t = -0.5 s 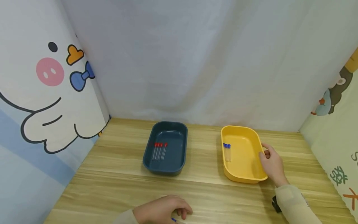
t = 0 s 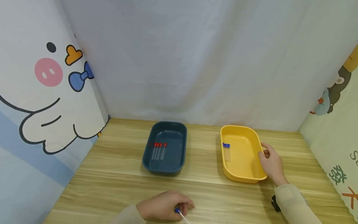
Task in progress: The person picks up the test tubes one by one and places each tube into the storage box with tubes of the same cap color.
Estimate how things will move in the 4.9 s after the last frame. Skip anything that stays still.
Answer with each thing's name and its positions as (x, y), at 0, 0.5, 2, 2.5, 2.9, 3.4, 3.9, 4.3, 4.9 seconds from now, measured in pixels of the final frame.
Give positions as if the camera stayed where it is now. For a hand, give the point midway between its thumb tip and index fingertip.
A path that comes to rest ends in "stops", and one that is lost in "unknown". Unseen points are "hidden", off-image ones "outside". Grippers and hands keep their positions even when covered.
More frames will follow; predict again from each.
clear test tube with blue cap: (183, 217) (189, 213) (197, 211) (206, 192) (214, 175) (224, 163) (231, 153) (234, 150) (234, 147)
left hand: (186, 206) (189, 199) (198, 205) (205, 187) (213, 170) (223, 160) (229, 150) (231, 147) (232, 145)

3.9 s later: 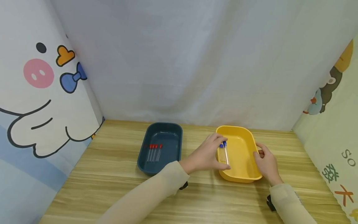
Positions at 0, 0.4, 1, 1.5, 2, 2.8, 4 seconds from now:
clear test tube with blue cap: (226, 153) (229, 150) (229, 147) (234, 147) (231, 150) hidden (227, 152)
left hand: (224, 151) (226, 148) (227, 145) (231, 146) (228, 148) (226, 151) (228, 144)

